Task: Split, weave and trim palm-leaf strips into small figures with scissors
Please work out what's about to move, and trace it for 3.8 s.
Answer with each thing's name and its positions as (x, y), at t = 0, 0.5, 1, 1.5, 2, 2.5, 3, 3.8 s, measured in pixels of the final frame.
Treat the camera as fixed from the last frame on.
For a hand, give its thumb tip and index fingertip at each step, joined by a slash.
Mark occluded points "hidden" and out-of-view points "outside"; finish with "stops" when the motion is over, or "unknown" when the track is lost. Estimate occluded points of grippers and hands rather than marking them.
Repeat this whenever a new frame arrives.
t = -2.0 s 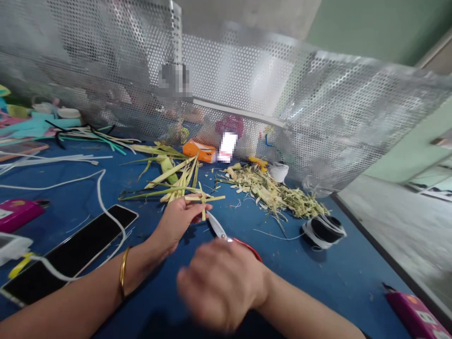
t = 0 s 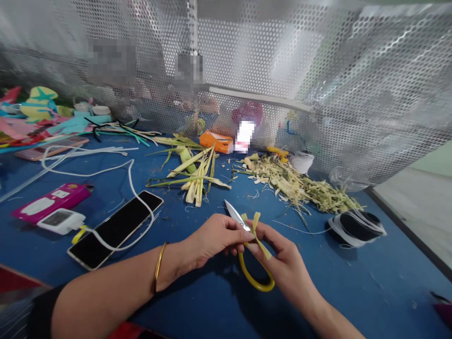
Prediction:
small woven palm-leaf cross: (254, 234) (255, 234) (259, 238) (272, 213) stops
long green palm-leaf strip: (191, 178) (191, 178) (191, 178) (191, 178) (191, 178) (191, 178) (192, 182) (203, 176)
left hand: (257, 233)/(248, 243) (256, 227)/(247, 243) (265, 236)/(249, 247) (254, 242)/(257, 242) (242, 225)/(247, 228) (234, 210)/(239, 213) (197, 175)/(199, 178) (201, 179)/(202, 182)
right hand: (250, 242)/(246, 221) (253, 236)/(248, 229) (256, 249)/(253, 244) (277, 225)/(281, 210) (240, 323)/(229, 321) (232, 316)/(216, 288) (218, 259)/(220, 262) (220, 255)/(216, 256)

